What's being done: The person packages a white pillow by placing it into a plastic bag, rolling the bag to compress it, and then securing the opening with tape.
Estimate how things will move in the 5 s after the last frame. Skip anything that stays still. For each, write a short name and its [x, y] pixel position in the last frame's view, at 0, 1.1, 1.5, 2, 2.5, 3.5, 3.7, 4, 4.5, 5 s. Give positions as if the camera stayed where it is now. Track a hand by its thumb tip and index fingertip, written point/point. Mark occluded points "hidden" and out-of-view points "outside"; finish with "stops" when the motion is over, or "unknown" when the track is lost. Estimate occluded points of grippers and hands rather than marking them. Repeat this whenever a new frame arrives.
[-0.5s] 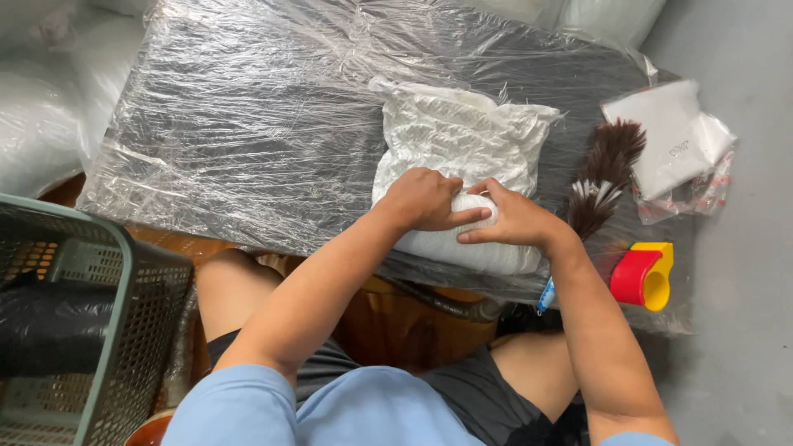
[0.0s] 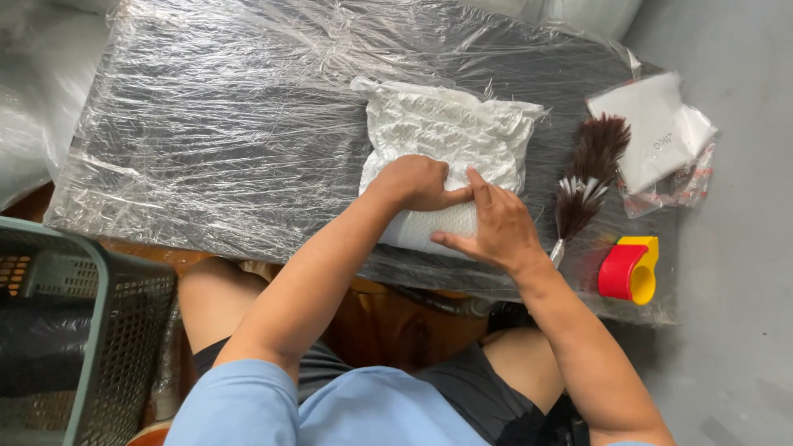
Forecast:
white pillow in plastic bag: [446, 171] [448, 143] [456, 137] [453, 131] [454, 123] [451, 130] [454, 131] [456, 143] [460, 187] [462, 193]
left hand: [477, 199]/[434, 188] [456, 111]/[433, 138] [464, 84]/[447, 91] [460, 69]/[448, 73] [452, 62]/[440, 70] [457, 73]/[447, 86] [465, 64]/[450, 79] [490, 119]/[454, 111] [455, 242]/[458, 151] [447, 258]/[460, 167]
right hand: [432, 243]/[471, 171] [456, 133]/[470, 138] [470, 93]/[472, 124] [475, 67]/[476, 76] [465, 51]/[467, 80] [472, 69]/[464, 89] [476, 82]/[476, 99] [477, 112]/[488, 125] [459, 190]/[479, 177] [458, 202]/[470, 152]

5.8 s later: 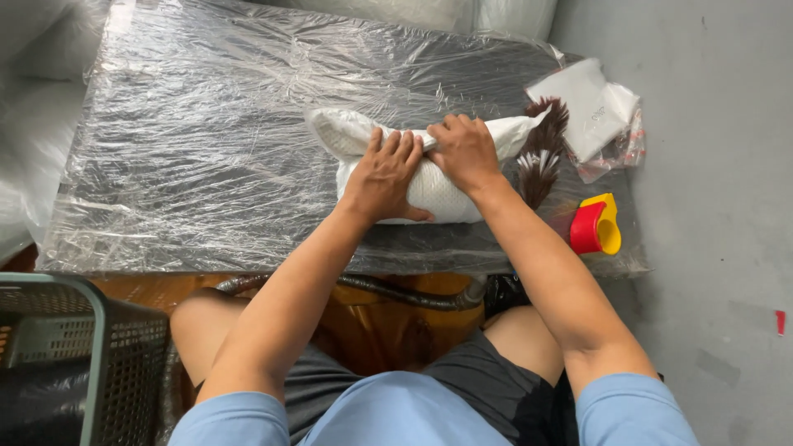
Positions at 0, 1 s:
left hand: [429, 227]/[419, 142] [431, 236]/[435, 148]
right hand: [427, 153]/[434, 140] [442, 229]/[442, 151]

